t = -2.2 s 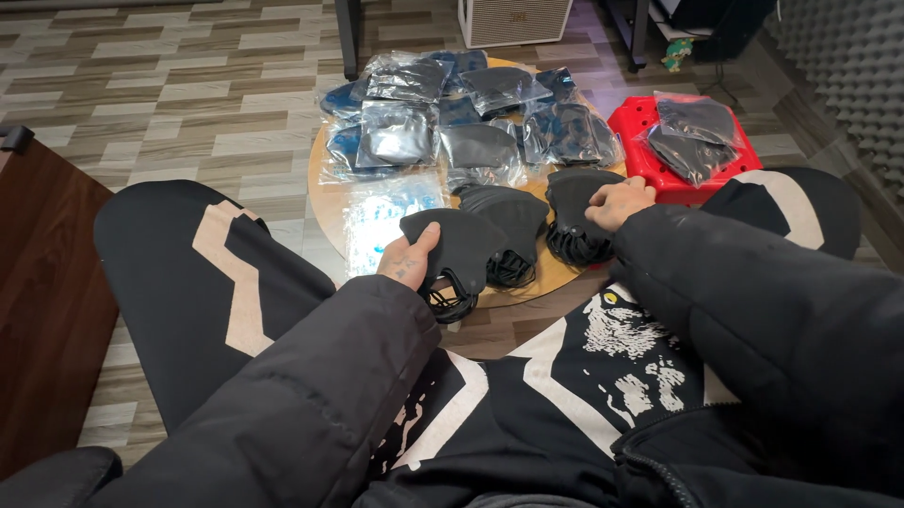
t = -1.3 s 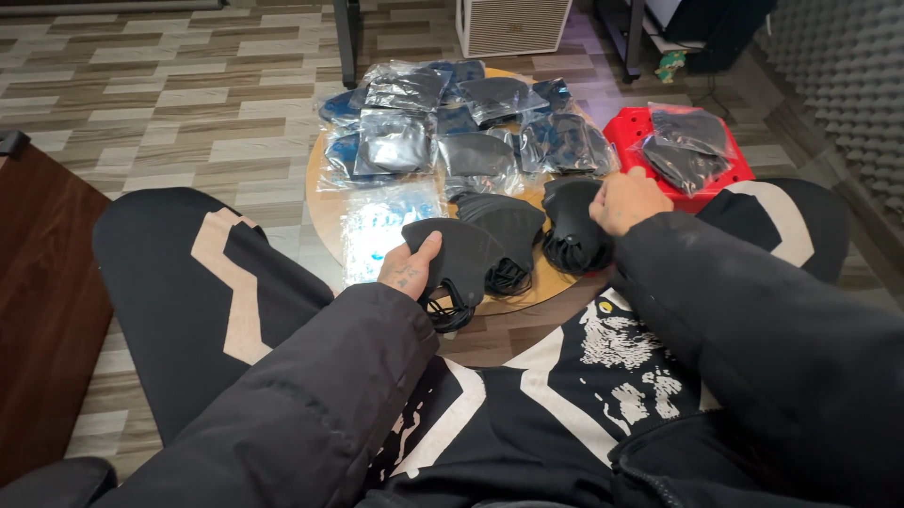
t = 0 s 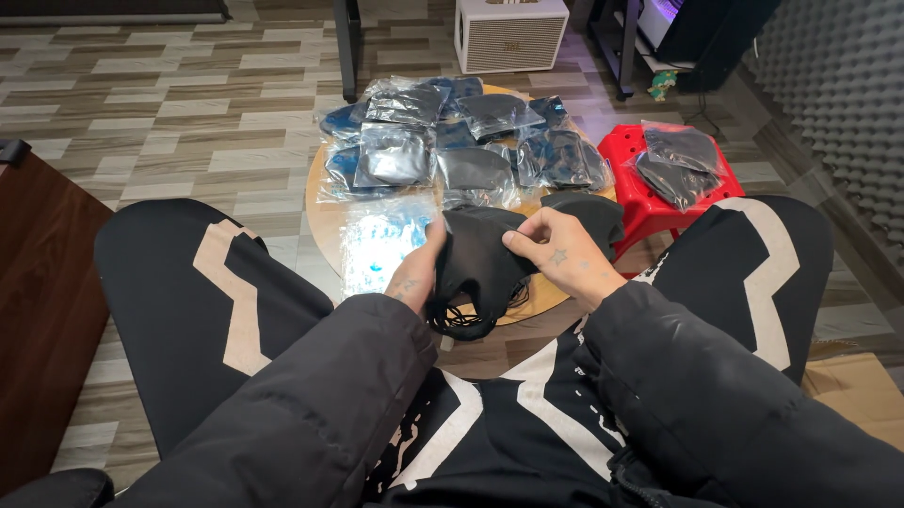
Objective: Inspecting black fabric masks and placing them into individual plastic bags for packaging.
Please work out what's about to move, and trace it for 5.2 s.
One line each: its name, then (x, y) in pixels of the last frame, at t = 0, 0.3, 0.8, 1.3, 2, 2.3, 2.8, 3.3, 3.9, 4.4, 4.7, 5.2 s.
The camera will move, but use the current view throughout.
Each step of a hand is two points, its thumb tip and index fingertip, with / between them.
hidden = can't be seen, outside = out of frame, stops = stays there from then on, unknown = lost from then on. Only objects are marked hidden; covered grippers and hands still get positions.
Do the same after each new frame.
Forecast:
small bunch of black masks: (473, 268) (477, 266) (478, 262) (481, 264) (488, 269) (512, 259) (509, 257) (507, 259) (508, 262) (511, 260) (534, 190) (530, 184)
clear plastic bag: hidden hidden hidden hidden hidden (395, 240) (395, 240) (393, 242) (395, 242) (401, 244) (426, 247) (460, 269)
left hand: (453, 214)/(454, 234) (473, 220)/(464, 238) (434, 210)/(456, 204) (453, 219)/(462, 234) (464, 246)/(455, 246) (430, 257)/(401, 249) (405, 263)/(383, 259) (391, 255)/(374, 253) (404, 248)/(392, 253) (403, 234)/(398, 233) (444, 235)/(433, 226) (477, 246)/(470, 229)
right hand: (509, 238)/(518, 236) (502, 233)/(502, 243) (501, 232)/(492, 259) (501, 230)/(497, 248) (492, 246)/(496, 247) (519, 238)/(525, 238) (515, 237)/(523, 239) (515, 238)/(521, 239) (514, 241)/(522, 239) (512, 238)/(515, 234) (535, 172)/(536, 167) (537, 164)/(523, 146)

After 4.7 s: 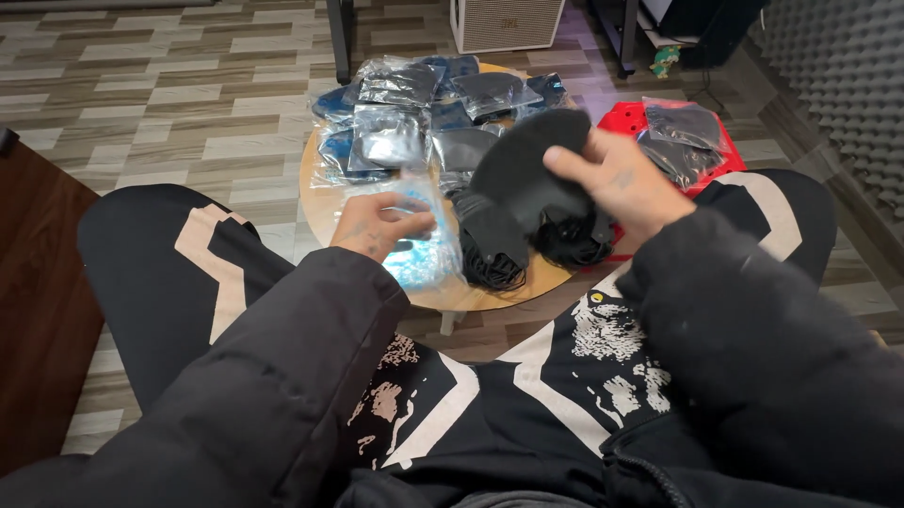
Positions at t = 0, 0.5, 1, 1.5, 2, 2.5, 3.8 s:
small bunch of black masks: (531, 172) (528, 166) (526, 190) (487, 224) (487, 229) (475, 222) (511, 144)
clear plastic bag: (421, 233) (456, 254) (475, 247) (477, 244) (483, 215) (489, 218) (508, 134)
left hand: (439, 221)/(429, 211) (473, 231)/(467, 213) (481, 236)/(475, 215) (475, 213)/(469, 208) (453, 183)/(419, 143) (455, 192)/(433, 176) (480, 180)/(472, 175)
right hand: (532, 153)/(534, 148) (534, 145)/(520, 126) (521, 173)/(505, 161) (505, 226)/(506, 223) (510, 233)/(512, 238) (482, 224)/(486, 226) (553, 176)/(549, 189)

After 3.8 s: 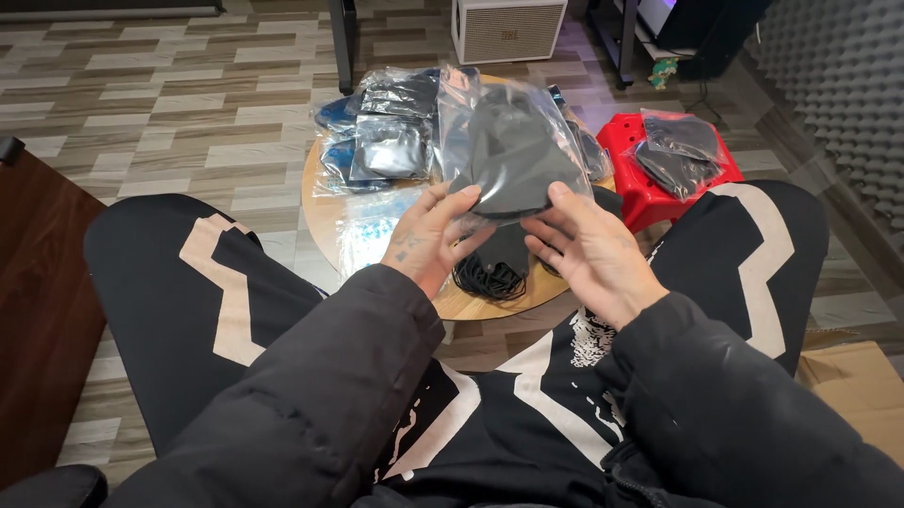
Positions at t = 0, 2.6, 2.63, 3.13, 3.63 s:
clear plastic bag: (508, 145) hidden hidden (840, 393) (803, 397)
left hand: (481, 190)/(473, 185) (435, 230)/(438, 229) (435, 231)/(438, 229) (442, 232)/(440, 236) (444, 243)/(443, 248)
right hand: (553, 186)/(548, 199) (884, 358)/(883, 349) (878, 362)/(878, 353) (788, 414)/(772, 395) (813, 425)/(803, 382)

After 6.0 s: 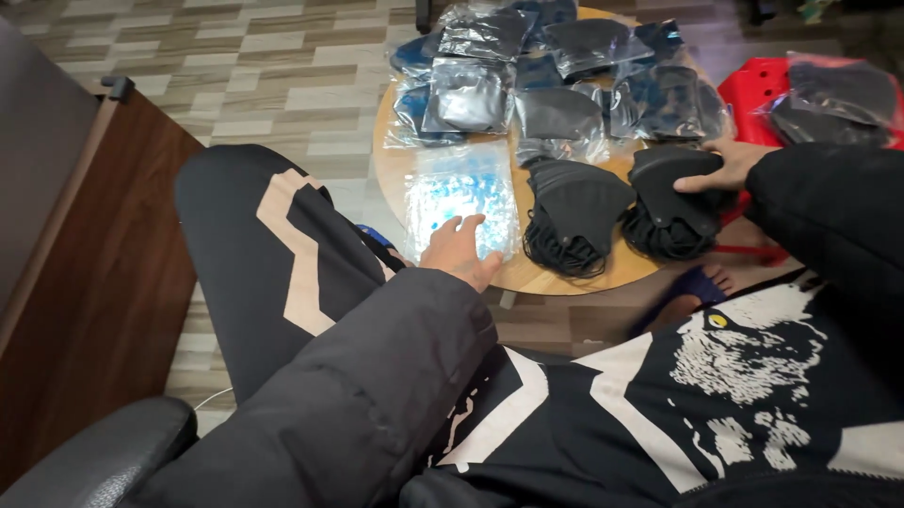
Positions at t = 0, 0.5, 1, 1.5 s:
thick stack of black masks: (675, 200) (679, 195) (693, 192) (698, 204)
left hand: (497, 251)/(480, 217) (499, 252)/(485, 222) (504, 251)/(489, 221) (517, 252)/(502, 229)
right hand: (677, 181)/(705, 141) (681, 183)/(706, 163) (692, 179)/(736, 134) (688, 198)/(722, 140)

